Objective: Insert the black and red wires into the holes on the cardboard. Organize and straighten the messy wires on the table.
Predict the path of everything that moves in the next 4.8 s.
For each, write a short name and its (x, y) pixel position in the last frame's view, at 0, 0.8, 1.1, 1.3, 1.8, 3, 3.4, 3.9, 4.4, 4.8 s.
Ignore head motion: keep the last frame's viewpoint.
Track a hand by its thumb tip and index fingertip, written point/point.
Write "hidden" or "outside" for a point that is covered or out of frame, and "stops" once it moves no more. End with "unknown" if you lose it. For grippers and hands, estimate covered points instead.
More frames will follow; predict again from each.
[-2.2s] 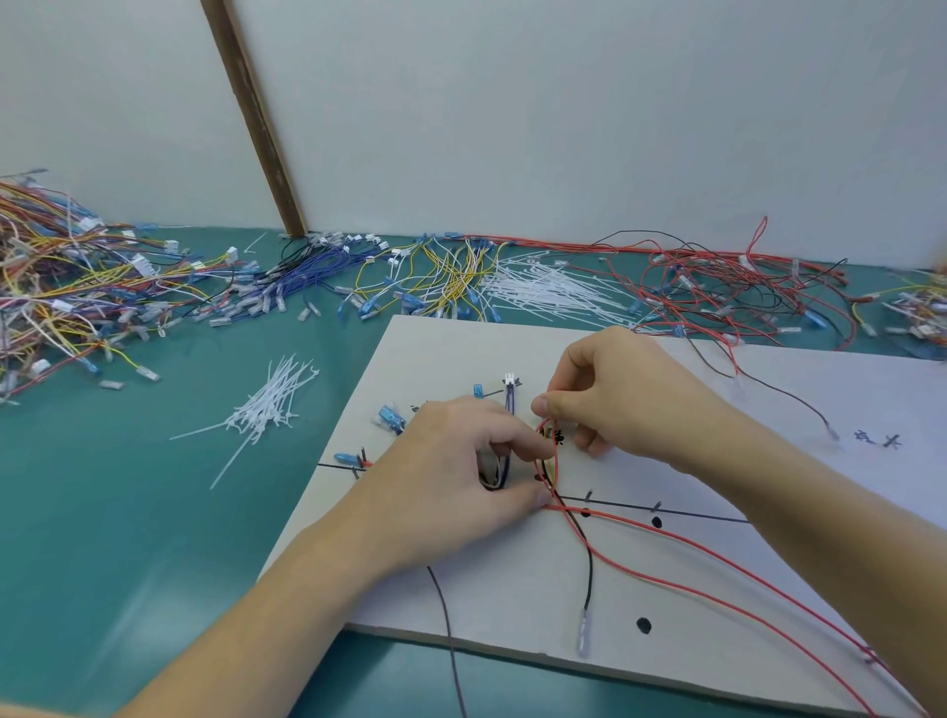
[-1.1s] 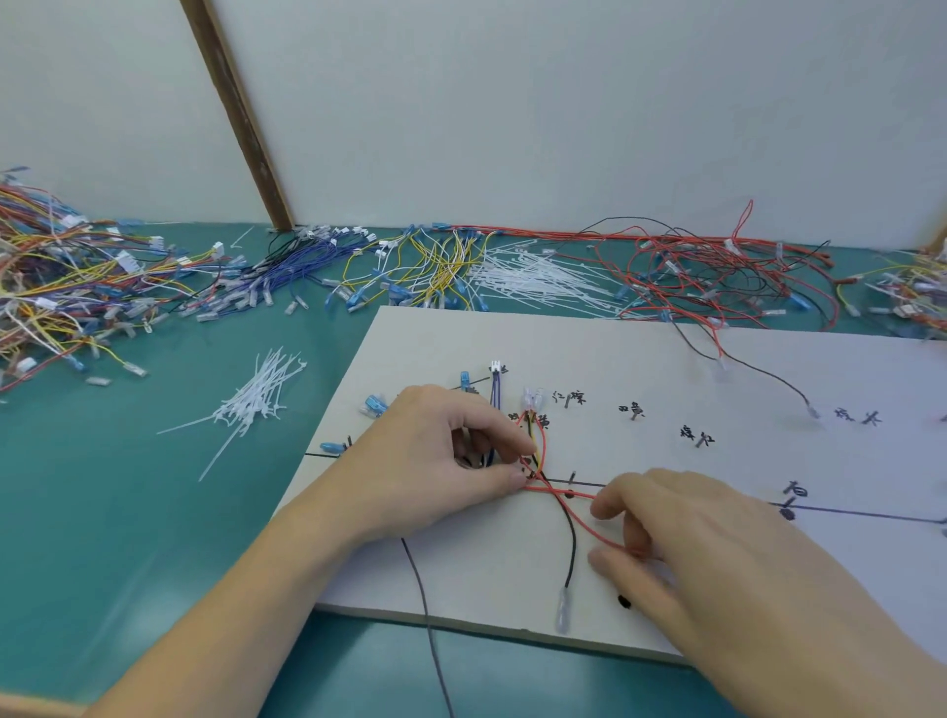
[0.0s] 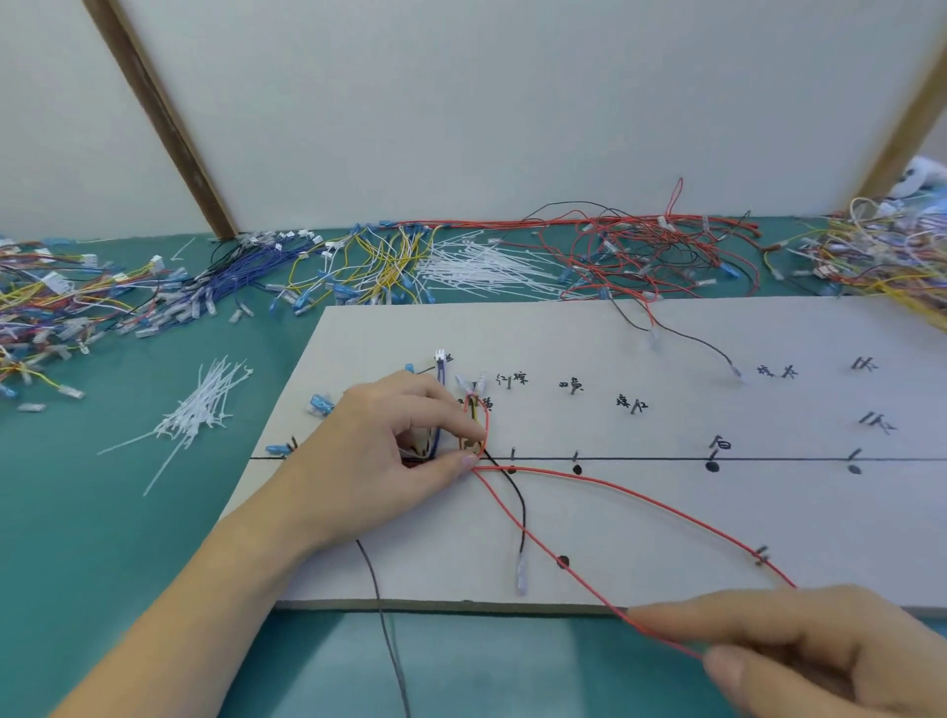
red and black wire with clear terminals: (540, 542) (624, 510) (665, 520) (675, 525) hidden hidden (515, 489) (503, 472) (489, 418) (489, 418)
left hand: (472, 457)/(483, 446) (611, 491)/(638, 490) (742, 552)/(770, 560) (741, 542)/(790, 553) unknown

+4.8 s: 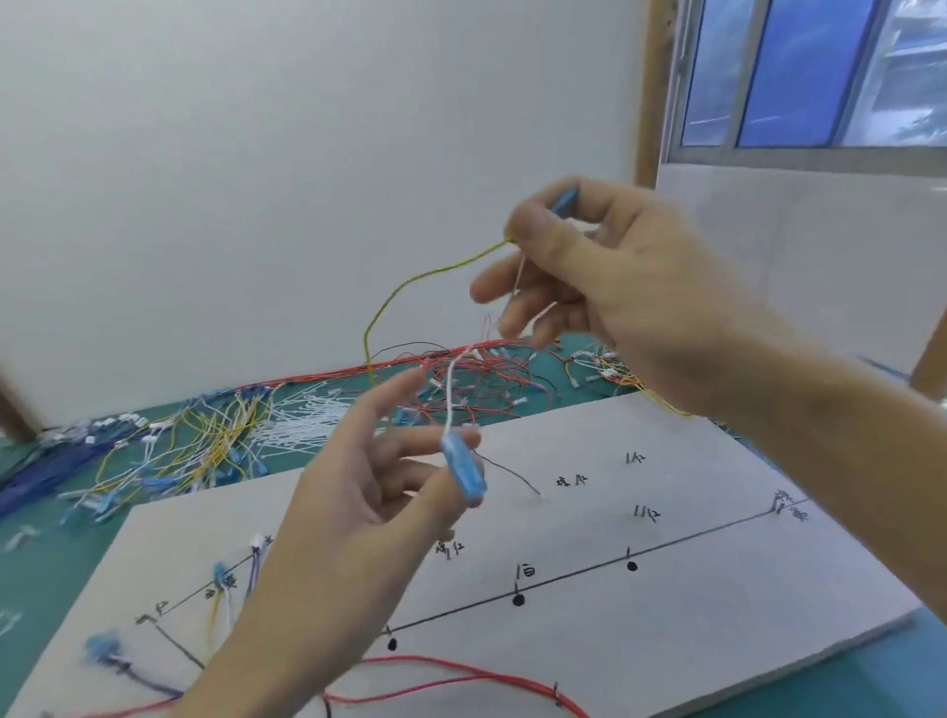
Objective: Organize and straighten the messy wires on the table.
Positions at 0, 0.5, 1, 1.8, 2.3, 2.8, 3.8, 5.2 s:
yellow and white wire with blue connectors: (511, 244) (519, 381) (409, 395) (206, 441) (231, 435) hidden hidden hidden
multicolored wire harness with white plug: hidden hidden hidden hidden hidden (656, 331) (678, 387) (580, 239)
left hand: (470, 474)/(435, 382) (516, 490)/(468, 388) (401, 432)/(438, 437) (207, 410)/(191, 433) (216, 418)/(200, 432) (508, 371)/(510, 372) (649, 386)/(672, 386) (478, 81)/(472, 95)
right hand: (512, 215)/(521, 240) (529, 356)/(512, 381) (431, 337)/(411, 355) (729, 355)/(711, 357) (606, 359)/(623, 375) (650, 259)/(649, 282) (682, 321)/(681, 326) (625, 338)/(647, 324)

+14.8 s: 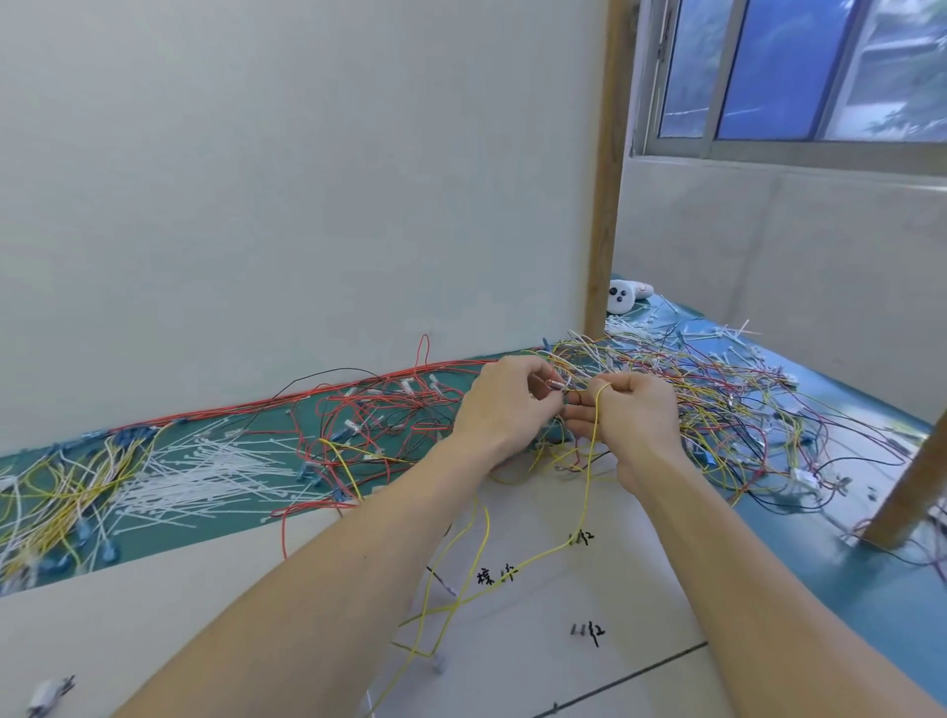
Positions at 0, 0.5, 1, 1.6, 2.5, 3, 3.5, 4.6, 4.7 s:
multicolored wire harness with white plug: (485, 511) (491, 512) (510, 525) (507, 510) (494, 497) (487, 491) (481, 488) stops
left hand: (559, 394)/(562, 391) (556, 379)/(553, 388) (558, 368)/(543, 367) (556, 372)/(549, 381) (567, 384)/(586, 377) (572, 396)/(579, 392) (572, 393)/(583, 389) (548, 380)/(545, 373) (547, 377)/(538, 369)
right hand: (596, 387)/(583, 388) (577, 397)/(560, 410) (587, 403)/(572, 402) (585, 378)/(576, 375) (620, 375)/(607, 372) (614, 390)/(603, 385) (604, 392)/(589, 389) (586, 371)/(581, 367) (574, 378)/(571, 374)

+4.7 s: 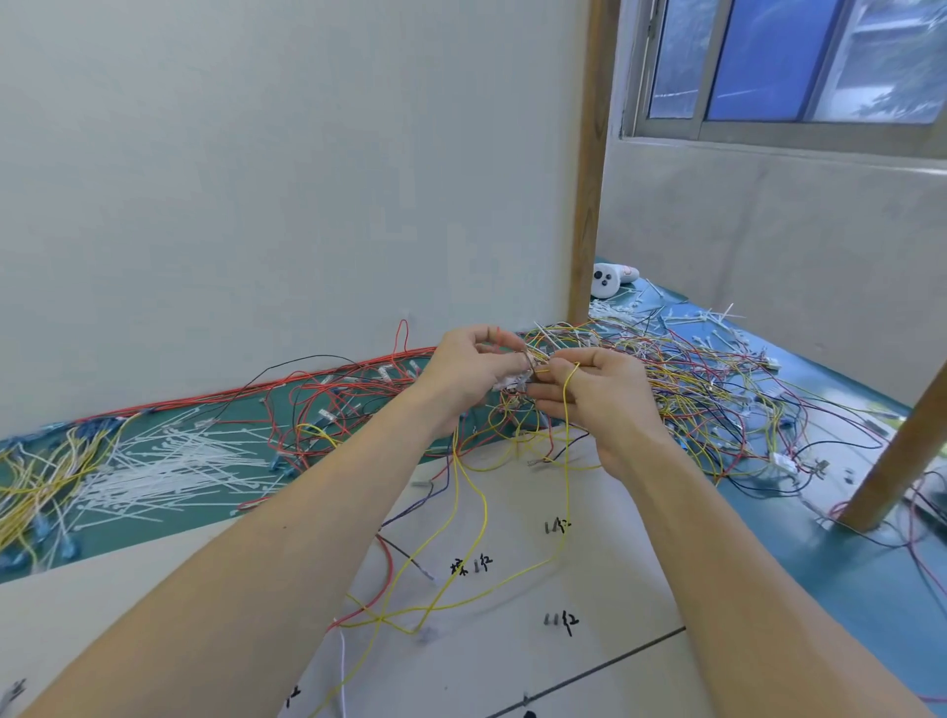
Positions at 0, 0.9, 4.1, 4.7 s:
multicolored wire harness with white plug: (459, 477) (367, 457) outside outside
left hand: (527, 362)/(518, 354) (455, 303)/(455, 324) unknown
right hand: (554, 363)/(551, 360) (559, 382)/(534, 365) (160, 365)/(163, 416) (241, 277)/(215, 319)

